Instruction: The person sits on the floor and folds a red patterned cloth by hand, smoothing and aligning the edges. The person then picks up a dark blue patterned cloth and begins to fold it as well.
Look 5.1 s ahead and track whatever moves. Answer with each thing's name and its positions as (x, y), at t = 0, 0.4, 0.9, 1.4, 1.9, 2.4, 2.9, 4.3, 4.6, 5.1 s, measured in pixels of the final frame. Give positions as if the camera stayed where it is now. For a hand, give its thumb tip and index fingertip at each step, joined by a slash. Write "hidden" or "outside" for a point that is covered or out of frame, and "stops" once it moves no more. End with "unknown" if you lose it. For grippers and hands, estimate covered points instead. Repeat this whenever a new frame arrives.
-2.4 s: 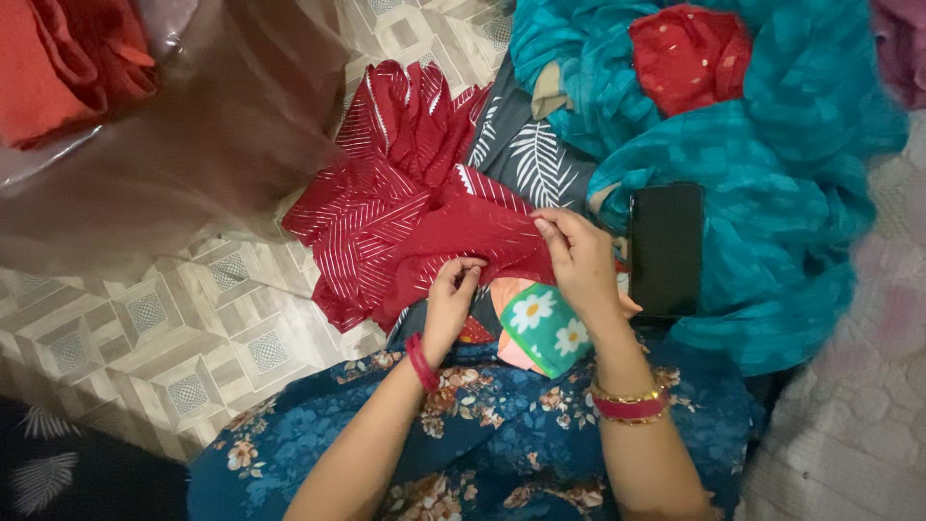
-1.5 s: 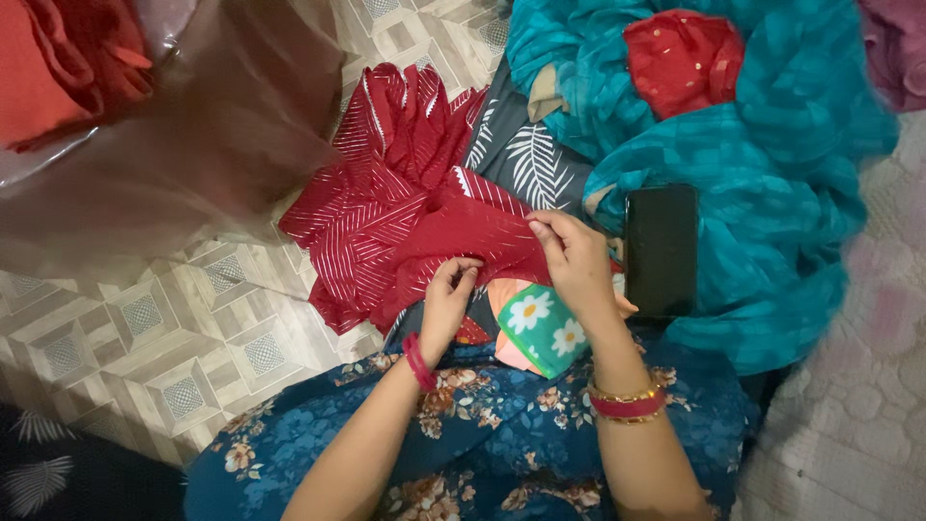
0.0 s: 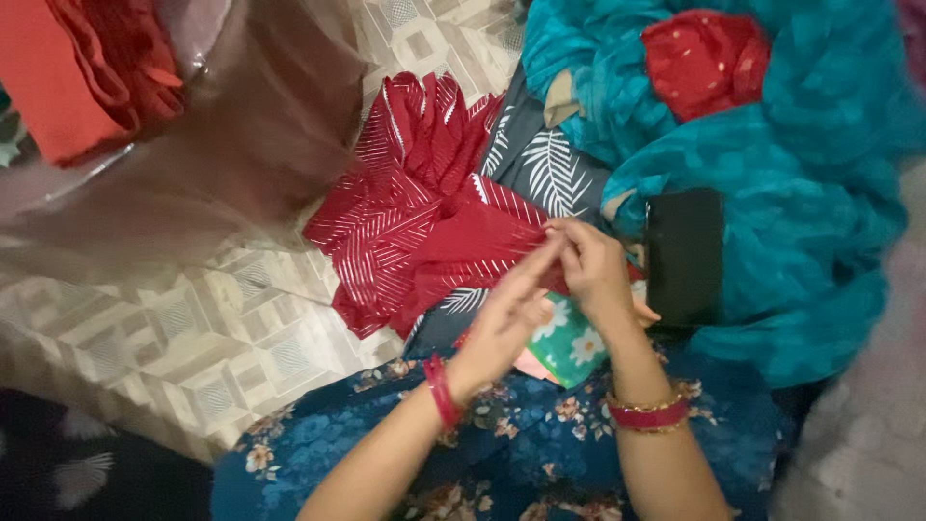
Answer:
red cloth with silver stripes: (430, 214) (426, 222) (421, 216) (424, 212) (422, 237) (424, 245) (415, 241) (426, 233) (450, 226) (446, 228)
left hand: (540, 301)/(546, 251) (584, 245)/(630, 225) (578, 215)/(624, 199) (554, 206)/(602, 192) (482, 204)/(538, 172) (433, 234)/(492, 189) (460, 243)/(508, 205) (573, 224)/(624, 255) (519, 253)/(519, 313) (507, 283)/(506, 329)
right hand: (556, 234)/(553, 225) (555, 239)/(554, 236) (549, 240)/(553, 226) (594, 232)/(584, 232) (589, 218)/(590, 211) (594, 221)/(595, 213) (581, 220)/(582, 213) (599, 234)/(597, 221) (592, 226)/(590, 223) (588, 229)/(586, 225)

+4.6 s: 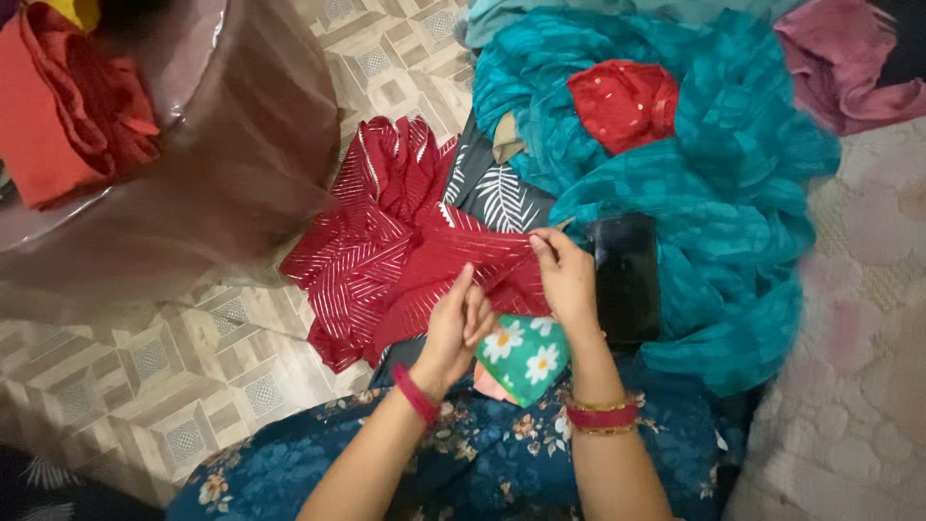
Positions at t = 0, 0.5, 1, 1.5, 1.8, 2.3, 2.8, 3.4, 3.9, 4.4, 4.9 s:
left hand: (464, 263)/(465, 318) (464, 294)/(464, 338) (471, 299)/(475, 342) (437, 266)/(479, 274) (454, 287)/(477, 331) (451, 275)/(494, 290) (508, 308)/(527, 343) (469, 301)/(473, 344) (477, 299)/(478, 344) (486, 221)/(537, 213) (456, 287)/(457, 336)
right hand: (534, 237)/(534, 235) (530, 240)/(530, 237) (527, 243)/(530, 240) (525, 245)/(526, 242) (523, 245)/(524, 242) (528, 252)/(528, 246) (521, 262)/(523, 257) (527, 249)/(528, 245) (527, 250)/(526, 247) (533, 265)/(526, 246) (525, 252)/(525, 249)

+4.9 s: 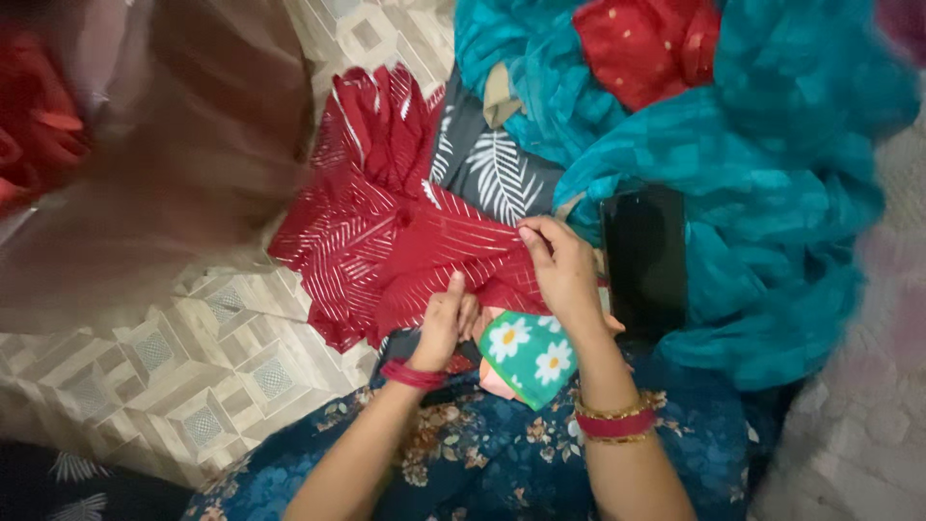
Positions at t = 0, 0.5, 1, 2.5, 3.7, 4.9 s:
red cloth with silver stripes: (391, 217) (387, 226) (386, 228) (383, 227) (386, 222) (361, 208)
left hand: (452, 274)/(457, 328) (452, 274)/(455, 323) (454, 274)/(457, 323) (449, 277)/(444, 328) (479, 282)/(463, 322) (373, 188)/(423, 196)
right hand: (528, 233)/(527, 228) (529, 232)/(529, 226) (529, 231)/(529, 227) (530, 217)/(532, 213) (532, 218)/(532, 215) (532, 196)/(535, 191)

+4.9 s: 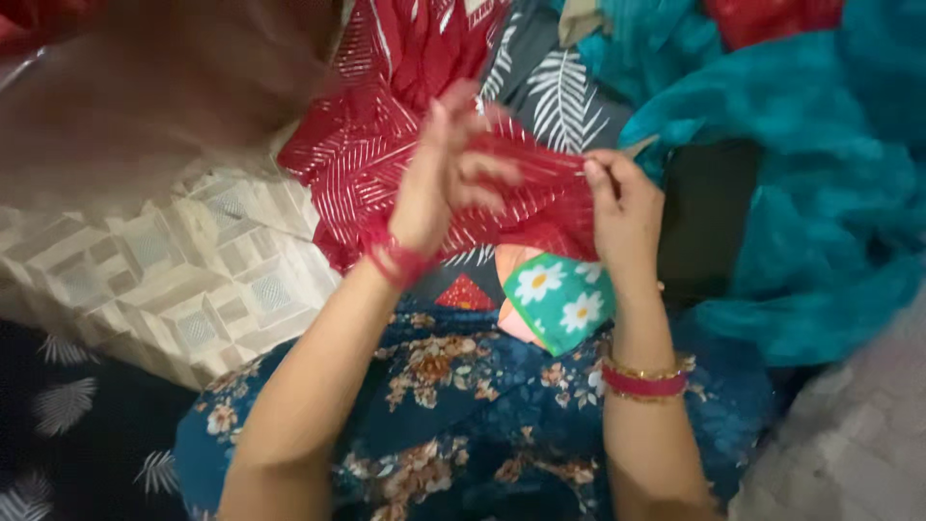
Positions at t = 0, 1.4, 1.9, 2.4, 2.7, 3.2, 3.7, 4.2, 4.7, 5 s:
red cloth with silver stripes: (405, 145) (422, 166) stops
left hand: (431, 123)/(483, 141) (494, 260)/(474, 269) stops
right hand: (593, 161)/(594, 158) (576, 194)/(576, 189) (575, 196)/(575, 191) (572, 195)/(572, 190) (572, 195)/(571, 189) (572, 195)/(569, 191) (572, 195)/(571, 190) (571, 194)/(571, 190) (571, 189)/(572, 186) (573, 186)/(574, 183)

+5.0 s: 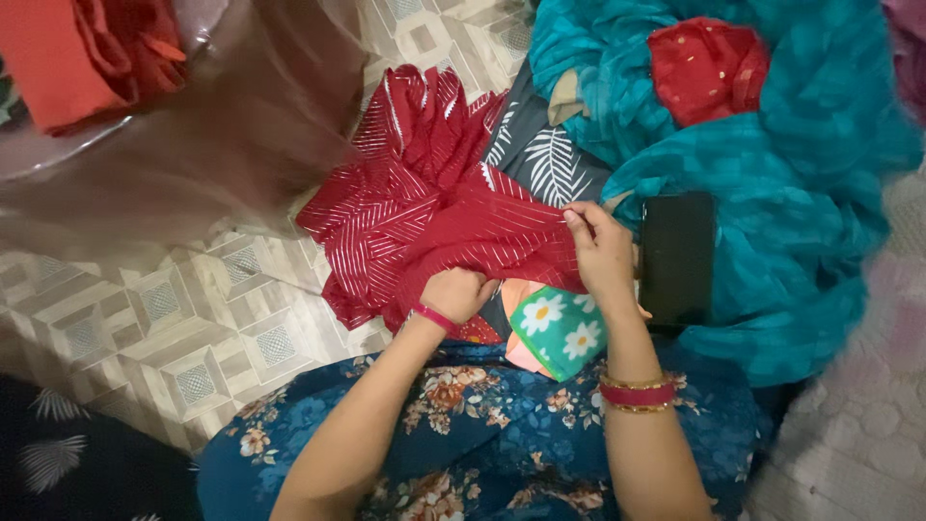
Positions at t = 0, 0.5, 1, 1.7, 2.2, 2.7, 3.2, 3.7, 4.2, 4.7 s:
red cloth with silver stripes: (431, 203) (424, 232) (408, 275) (416, 272) (435, 250) (444, 244) (424, 260) (385, 143) (387, 251) (361, 241)
left hand: (497, 283)/(479, 292) (501, 321)/(498, 312) (444, 291)/(442, 282) (461, 290)/(461, 277) (475, 241)/(491, 229) (469, 237)/(471, 233) (321, 211)/(318, 208) outside (329, 272)/(329, 269) (436, 277)/(427, 279)
right hand: (570, 213)/(569, 211) (582, 213)/(583, 207) (639, 389)/(633, 375) (629, 438)/(623, 433) (629, 421)/(625, 413) (660, 422)/(657, 415) (663, 275)/(656, 261) outside (660, 162)/(651, 153) (524, 265)/(498, 247)

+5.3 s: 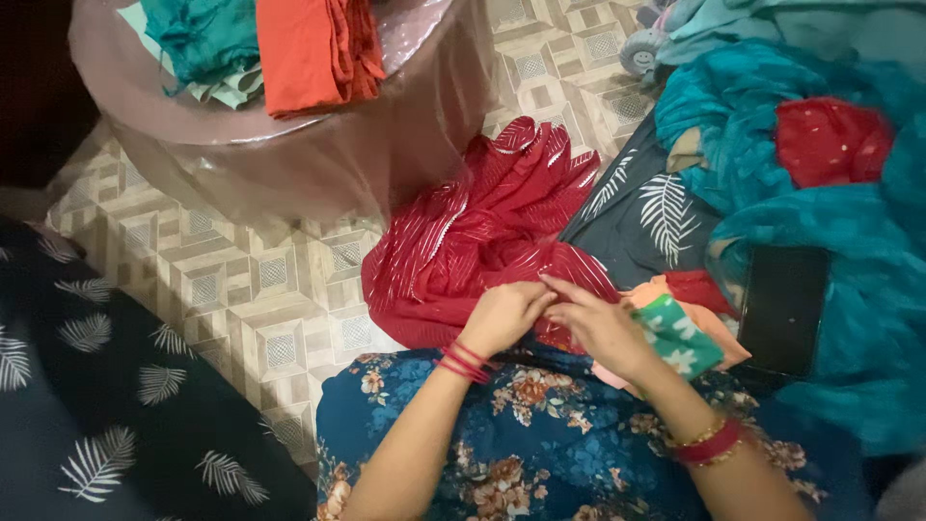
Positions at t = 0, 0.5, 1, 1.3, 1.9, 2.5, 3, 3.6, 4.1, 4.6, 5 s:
red cloth with silver stripes: (489, 239) (486, 242) (492, 241) (495, 235) (493, 249) (497, 241) (483, 243) (494, 222) (493, 246) (489, 253) (512, 257)
left hand: (549, 296)/(540, 300) (540, 299)/(533, 297) (527, 302)/(530, 293) (534, 308)/(518, 293) (534, 305)/(525, 299) (526, 288)/(519, 288) (538, 312)/(540, 305) (545, 312)/(542, 310) (541, 306)/(541, 304) (513, 325)/(510, 317) (502, 336)/(506, 325)
right hand: (571, 325)/(555, 315) (597, 301)/(583, 289) (663, 267)/(658, 253) (676, 260)/(675, 251) (691, 251)/(690, 242) (671, 263)/(664, 256) (553, 326)/(540, 318) (558, 327)/(542, 322) (603, 315)/(592, 302) (604, 318)/(595, 303) (768, 251)/(766, 247)

